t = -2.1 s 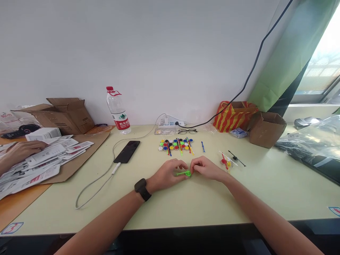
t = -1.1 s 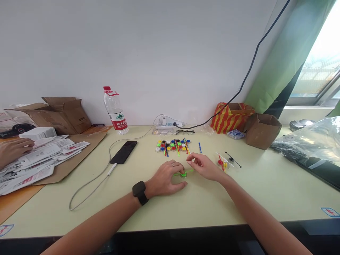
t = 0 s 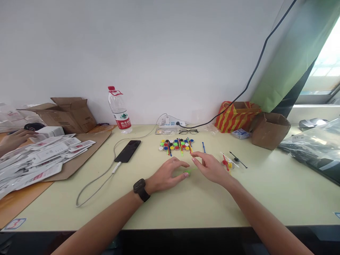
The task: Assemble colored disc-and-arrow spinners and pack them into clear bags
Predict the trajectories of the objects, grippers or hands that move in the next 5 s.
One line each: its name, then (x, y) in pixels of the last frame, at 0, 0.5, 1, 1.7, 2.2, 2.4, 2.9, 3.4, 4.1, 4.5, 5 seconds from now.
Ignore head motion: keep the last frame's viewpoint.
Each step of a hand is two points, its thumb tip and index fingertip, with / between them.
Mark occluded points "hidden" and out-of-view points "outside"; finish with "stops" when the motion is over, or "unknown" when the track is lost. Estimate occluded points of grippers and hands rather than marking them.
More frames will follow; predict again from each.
blue plastic arrow: (203, 147) (203, 147) (203, 146) (203, 156) (204, 149) (200, 144) (199, 142) (198, 142) (197, 142) (201, 144) (206, 162)
blue spinner disc: (192, 141) (192, 141) (192, 141) (192, 141) (192, 141) (192, 141) (192, 141) (192, 141) (191, 141) (195, 143) (199, 168)
left hand: (189, 175)/(192, 169) (176, 155)/(180, 152) (177, 155)/(180, 159) (177, 156)/(180, 160) (178, 158)/(180, 162) (178, 158)/(180, 163) (179, 158)/(181, 164) stops
right hand: (195, 160)/(191, 157) (204, 148)/(205, 156) (203, 157)/(200, 156) (208, 155)/(202, 156) (208, 150)/(203, 149) (209, 151)/(204, 150) (205, 150)/(199, 146) unknown

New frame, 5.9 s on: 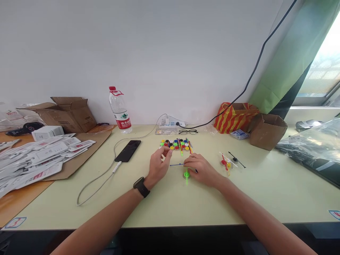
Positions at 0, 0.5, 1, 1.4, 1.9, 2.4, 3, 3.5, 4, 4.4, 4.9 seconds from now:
green disc-and-arrow spinner: (186, 174) (212, 151) (213, 154) (215, 156) stops
blue plastic arrow: (180, 164) (207, 145) (191, 156) (187, 159) (192, 176) (189, 171) stops
blue spinner disc: (197, 171) (197, 171) (197, 171) (197, 171) (194, 175) (189, 172) stops
left hand: (171, 151)/(172, 154) (173, 152)/(173, 155) (174, 155)/(175, 159) (179, 158)/(179, 154) (189, 176)/(188, 177) (186, 171)/(187, 174) (183, 171)/(190, 175) (189, 181)/(191, 175) (178, 159)/(182, 155) stops
right hand: (190, 170)/(182, 171) (216, 150)/(212, 151) (202, 165)/(198, 163) (195, 162)/(191, 163) (199, 175)/(196, 171) (192, 171)/(190, 168) (190, 170)/(191, 168) (191, 167)/(192, 167) (200, 150)/(205, 162) (218, 147)/(221, 146) (213, 159)/(212, 147)

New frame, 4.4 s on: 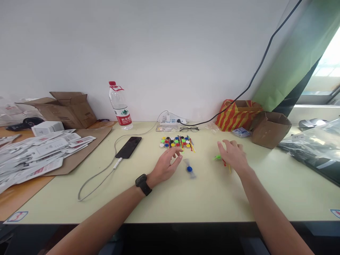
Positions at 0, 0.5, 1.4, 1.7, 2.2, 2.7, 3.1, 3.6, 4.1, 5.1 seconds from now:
green disc-and-arrow spinner: (218, 157) (217, 156) (217, 154) (216, 154) (200, 165) (189, 171) (185, 168) (186, 168) (185, 166) (184, 166)
blue plastic arrow: (190, 169) (190, 169) (190, 169) (190, 169) (190, 168) (180, 170) (180, 172) (181, 170) stops
blue spinner disc: (190, 169) (190, 169) (190, 169) (190, 169) (190, 169) (179, 171) (180, 173) (181, 171) stops
black disc-and-arrow spinner: hidden hidden hidden hidden (204, 163) (193, 166) (190, 163) (193, 168) (191, 164) (190, 164)
red disc-and-arrow spinner: (224, 162) hidden hidden hidden (206, 174) (194, 177) (189, 172) (190, 172) (189, 170) (187, 168)
yellow disc-and-arrow spinner: hidden hidden hidden hidden hidden (199, 178) (195, 172) (197, 170) stops
white disc-and-arrow spinner: hidden hidden hidden hidden (198, 161) (187, 166) (185, 165) (187, 166) (185, 164) hidden
left hand: (181, 156)/(184, 153) (181, 157)/(184, 154) (191, 179)/(193, 158) (191, 180)/(193, 161) (190, 176)/(192, 158) (191, 178)/(193, 161) (192, 181)/(194, 163) (191, 177)/(195, 167) (189, 174)/(192, 165) (188, 175)/(191, 162)
right hand: (220, 144)/(222, 143) (215, 156)/(213, 145) (216, 156)/(215, 152) (215, 157)/(214, 155) (201, 170)/(194, 160) (203, 184)/(192, 162) (193, 179)/(192, 169) (201, 174)/(194, 164) (202, 169)/(197, 157) (208, 176)/(210, 177)

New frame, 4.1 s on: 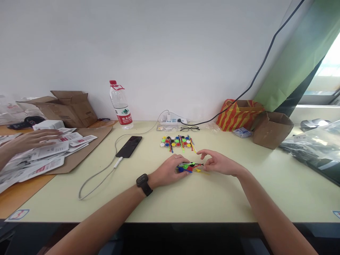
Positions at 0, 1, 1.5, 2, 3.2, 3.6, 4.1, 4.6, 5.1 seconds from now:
black disc-and-arrow spinner: (192, 164) (191, 164) (192, 163) (193, 162) (188, 157) stops
red disc-and-arrow spinner: (190, 170) (188, 168) (189, 169) (188, 168) (187, 162) stops
yellow disc-and-arrow spinner: (198, 170) (198, 170) (199, 169) (195, 166) (193, 161) stops
white disc-and-arrow spinner: (186, 164) hidden hidden hidden (179, 158) stops
small clear plastic bag: (212, 127) (212, 127) (212, 127) (212, 127) hidden (182, 136) (184, 131) (186, 133) (187, 133)
left hand: (190, 174)/(192, 165) (189, 175)/(192, 162) (191, 176)/(195, 165) (190, 172)/(196, 162) (186, 102)/(185, 98) (190, 135)/(186, 135) (179, 127)/(176, 122) (181, 127)/(178, 129) (182, 126)/(179, 128)
right hand: (203, 169)/(198, 157) (208, 176)/(210, 177) (208, 171)/(206, 167) (203, 163)/(202, 162) unknown

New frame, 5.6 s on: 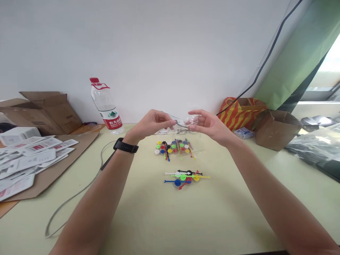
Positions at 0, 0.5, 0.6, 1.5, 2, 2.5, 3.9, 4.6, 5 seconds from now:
small clear plastic bag: (187, 137) (187, 145) (187, 143) (184, 121) (195, 119) (197, 127) (189, 145) (193, 143) (187, 136)
left hand: (177, 124)/(174, 129) (189, 132)/(186, 134) (186, 128)/(183, 130) (172, 132)/(172, 129) (188, 130)/(192, 121) (198, 137)/(200, 137) (184, 181)/(207, 161) (194, 170)/(198, 165) (187, 138)/(190, 139)
right hand: (192, 126)/(188, 114) (186, 138)/(181, 120) (187, 137)/(183, 119) (201, 124)/(198, 111) (201, 120)/(203, 108) (199, 119)/(197, 109) (198, 158)/(177, 139) (196, 152)/(179, 133) (198, 141)/(186, 132)

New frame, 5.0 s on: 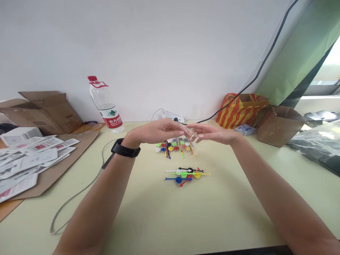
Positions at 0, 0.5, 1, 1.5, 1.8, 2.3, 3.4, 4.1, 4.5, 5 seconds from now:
white disc-and-arrow spinner: (178, 171) (178, 171) (178, 171) (178, 171) (178, 171) (179, 171) (201, 115) (199, 110) (195, 119) (194, 130)
small clear plastic bag: (187, 134) (184, 123) (183, 124) (180, 121) (176, 120) (172, 125) (181, 133) (188, 137) (189, 138) (189, 140)
left hand: (187, 136)/(191, 136) (174, 122)/(177, 124) (170, 117)/(173, 119) (168, 111)/(171, 116) (167, 110)/(170, 115) (165, 119)/(170, 121) (174, 128)/(181, 132) (184, 136)/(185, 145) (188, 139)/(188, 145) (186, 138)/(189, 141)
right hand: (198, 138)/(186, 130) (200, 129)/(201, 130) (200, 132)/(197, 132) (190, 140)/(190, 141) (190, 143)/(190, 144) (179, 178)/(180, 170) (213, 103)/(213, 106) (210, 102)/(211, 105) (202, 115)/(205, 117) (197, 122)/(198, 123)

